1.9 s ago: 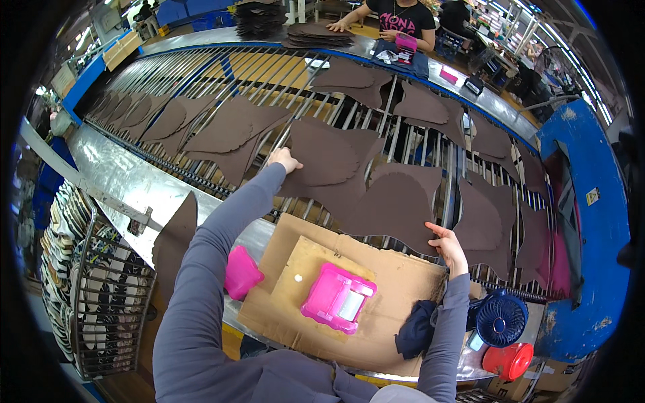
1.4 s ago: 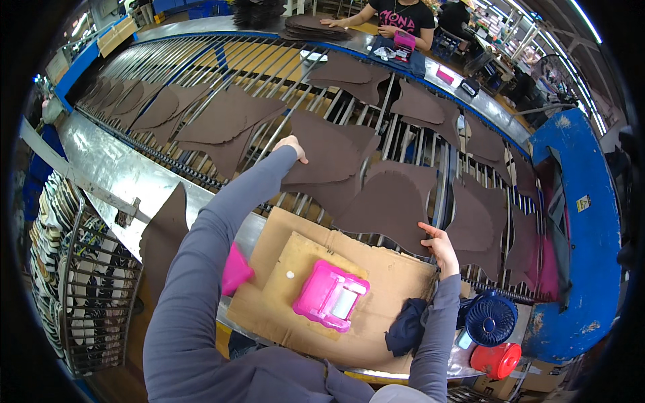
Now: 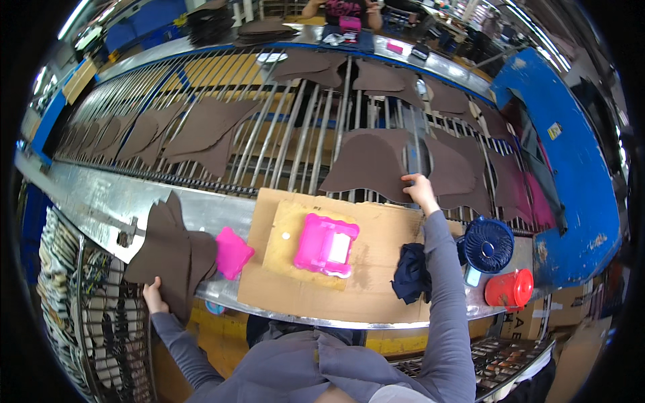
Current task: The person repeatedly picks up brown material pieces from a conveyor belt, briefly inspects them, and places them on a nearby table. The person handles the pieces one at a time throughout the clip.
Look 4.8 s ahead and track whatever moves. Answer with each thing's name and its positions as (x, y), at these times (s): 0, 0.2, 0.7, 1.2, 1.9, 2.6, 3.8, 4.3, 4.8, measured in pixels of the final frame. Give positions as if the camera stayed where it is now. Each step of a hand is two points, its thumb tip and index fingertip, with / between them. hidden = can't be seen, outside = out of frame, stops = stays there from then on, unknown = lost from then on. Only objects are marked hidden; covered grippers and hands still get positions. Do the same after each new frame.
brown scalloped leather piece: (161, 252) (165, 258) (136, 191) (252, 152) (272, 176) (341, 218) (418, 146) (392, 117) (397, 132)
left hand: (156, 275)/(153, 271) (172, 281)/(153, 280) (131, 234)/(120, 221) (230, 219)/(229, 200) (201, 211)/(201, 199) (262, 221)/(259, 213) (337, 94)/(356, 62) (149, 266)/(142, 259) (171, 271)/(144, 262)
right hand: (407, 190)/(405, 178) (419, 192)/(418, 182) (373, 258)/(361, 246) (330, 284)/(323, 252) (341, 234)/(318, 220) (392, 259)/(371, 246) (466, 176)/(454, 150) (392, 145)/(405, 128) (395, 150)/(405, 145)

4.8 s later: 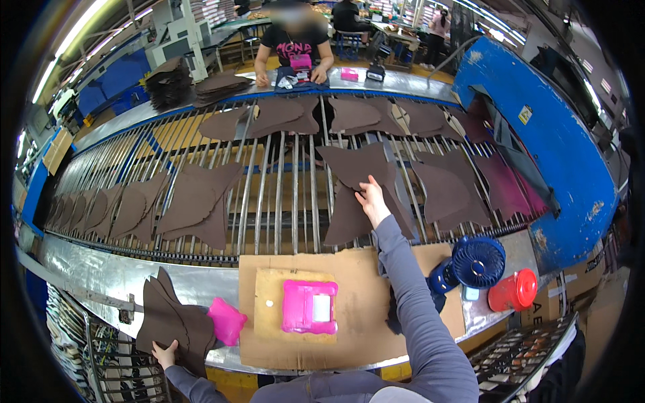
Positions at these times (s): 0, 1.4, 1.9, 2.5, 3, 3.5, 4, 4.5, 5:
brown scalloped leather piece: (358, 166) (372, 162) stops
brown scalloped leather piece: (163, 320) (117, 362) (185, 289) (227, 286) (279, 289) (392, 308) (453, 303) (363, 171) (371, 182)
left hand: (175, 343)/(149, 338) (190, 355)/(196, 349) (195, 313)/(188, 295) (194, 296)/(193, 288) (228, 295)/(229, 283) (321, 296)/(342, 285) (395, 276)/(408, 263) (180, 262)/(174, 244) (164, 319)/(163, 312)
right hand: (360, 185)/(370, 176) (221, 350)/(184, 325) (307, 299)/(308, 290) (317, 294)/(315, 289) (348, 296)/(355, 293) (400, 307)/(403, 304) (472, 311)/(478, 301) (381, 186)/(387, 173) (384, 201)/(391, 190)

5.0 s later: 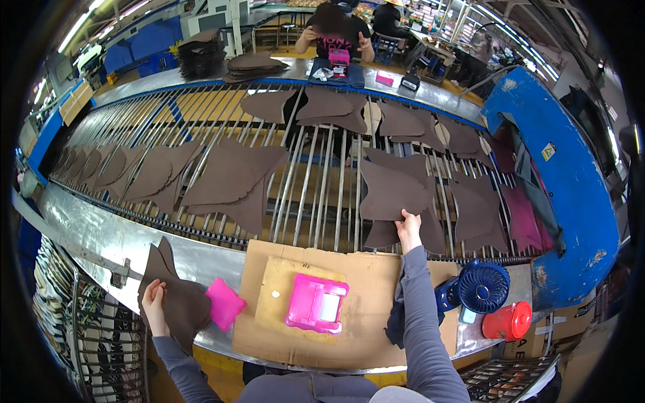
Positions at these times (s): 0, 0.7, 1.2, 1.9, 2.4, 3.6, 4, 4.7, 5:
brown scalloped leather piece: (395, 189) (407, 202) stops
brown scalloped leather piece: (176, 297) (173, 295) (189, 293) (180, 307) (151, 292) (258, 261) (336, 286) (438, 305) (395, 225)
left hand: (159, 288)/(158, 280) (167, 283)/(151, 275) (165, 280)/(144, 272) (183, 340)/(174, 340) (144, 316)/(130, 299) (211, 264)/(213, 247) (276, 279)/(281, 262) (384, 308)/(395, 298) (364, 229)/(367, 217)
right hand: (403, 210)/(412, 200) (430, 219)/(443, 215) (437, 256)/(445, 237) (398, 274)/(403, 252) (374, 313)/(368, 297) (334, 297)/(314, 289) (386, 314)/(369, 305) (479, 325)/(479, 317) (503, 292)/(501, 278)

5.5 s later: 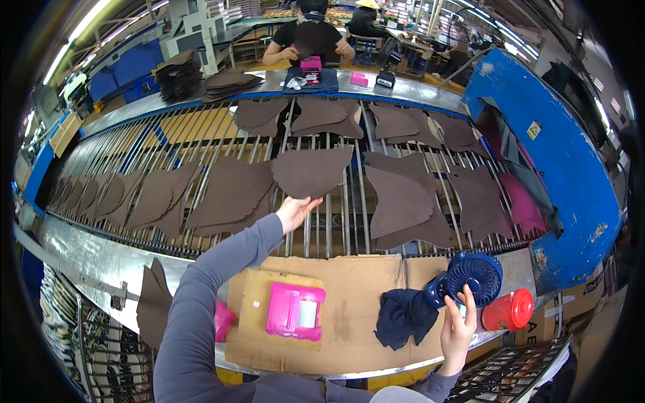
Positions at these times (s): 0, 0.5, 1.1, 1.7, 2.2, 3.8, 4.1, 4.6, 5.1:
brown scalloped leather piece: (309, 172) (332, 193) (344, 208) stops
brown scalloped leather piece: (226, 193) (226, 193) (226, 193) (250, 189) (262, 189) (172, 280) (212, 227) (239, 254) (256, 263)
left hand: (309, 197)/(312, 188) (326, 217)/(334, 219) (314, 219)/(317, 226) (236, 205)/(216, 198) (252, 202)/(234, 197) (148, 311)/(142, 298) (162, 290)/(159, 261) (182, 282)/(183, 272) (199, 280)/(200, 272)
right hand: (449, 312)/(447, 299) (457, 320)/(457, 305) (459, 323)/(459, 310) (451, 314)/(452, 301) (445, 315)/(450, 299) (368, 329)/(356, 322) (310, 310)/(292, 299) (310, 302)/(284, 295) (325, 307)/(300, 301)

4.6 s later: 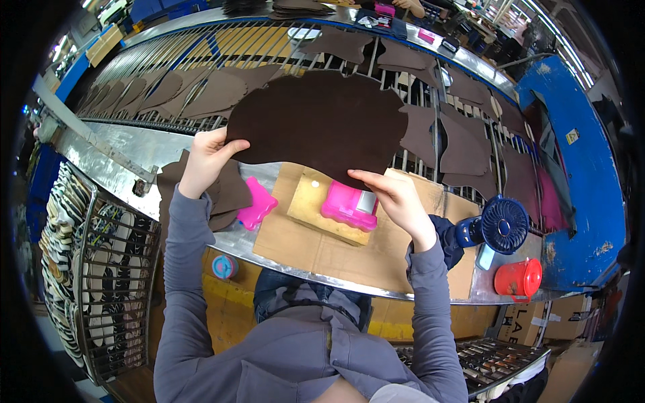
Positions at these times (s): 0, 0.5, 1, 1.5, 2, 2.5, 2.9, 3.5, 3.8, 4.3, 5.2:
brown scalloped leather piece: (321, 123) (333, 137) (404, 204) (466, 223) (406, 134) (417, 145) stops
brown scalloped leather piece: (181, 196) (181, 196) (181, 196) (181, 196) (181, 196) (191, 192) (194, 190) (192, 192) (164, 141) (345, 109) (349, 138)
left hand: (245, 145)/(248, 136) (262, 149)/(264, 142) (340, 174)/(350, 168) (415, 205)/(420, 199) (372, 139)/(377, 132) (357, 121)/(357, 116) (196, 210)/(174, 197) (179, 210)/(167, 205) (161, 179)/(152, 165) (258, 160)/(256, 141) (275, 160)/(274, 150)
right hand: (374, 187)/(354, 171) (384, 198)/(365, 184) (414, 240)/(406, 227) (494, 260)/(492, 249) (438, 168)/(435, 153) (455, 169)/(457, 162) (462, 228)/(461, 220) (433, 234)/(430, 222) (370, 238)/(364, 215) (390, 178)/(380, 159) (398, 196)/(381, 178)

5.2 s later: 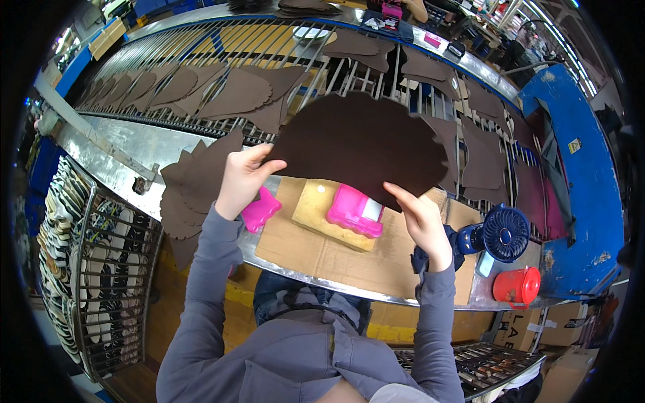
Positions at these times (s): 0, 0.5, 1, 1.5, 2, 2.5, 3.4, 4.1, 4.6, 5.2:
brown scalloped leather piece: (361, 147) (443, 218) (481, 216) (434, 84) (433, 120) (434, 129) (443, 132) stops
brown scalloped leather piece: (209, 169) (209, 169) (209, 169) (209, 169) (209, 169) (209, 169) (209, 169) (219, 174) (292, 163) (317, 188)
left hand: (280, 164)/(279, 153) (371, 200)/(379, 188) (423, 164)/(431, 163) (312, 46)/(317, 26) (174, 165)/(175, 156) (186, 225)/(167, 210) (188, 213)/(162, 209) (204, 196)/(190, 188) (219, 112)/(203, 73) (258, 180)/(256, 137)
right hand: (403, 204)/(388, 186) (436, 251)/(436, 238) (515, 238)/(521, 226) (451, 116)/(457, 96) (433, 138)/(446, 131) (440, 148)/(448, 144) (458, 188)/(459, 174) (422, 205)/(420, 186) (362, 214)/(360, 171) (398, 217)/(394, 191)

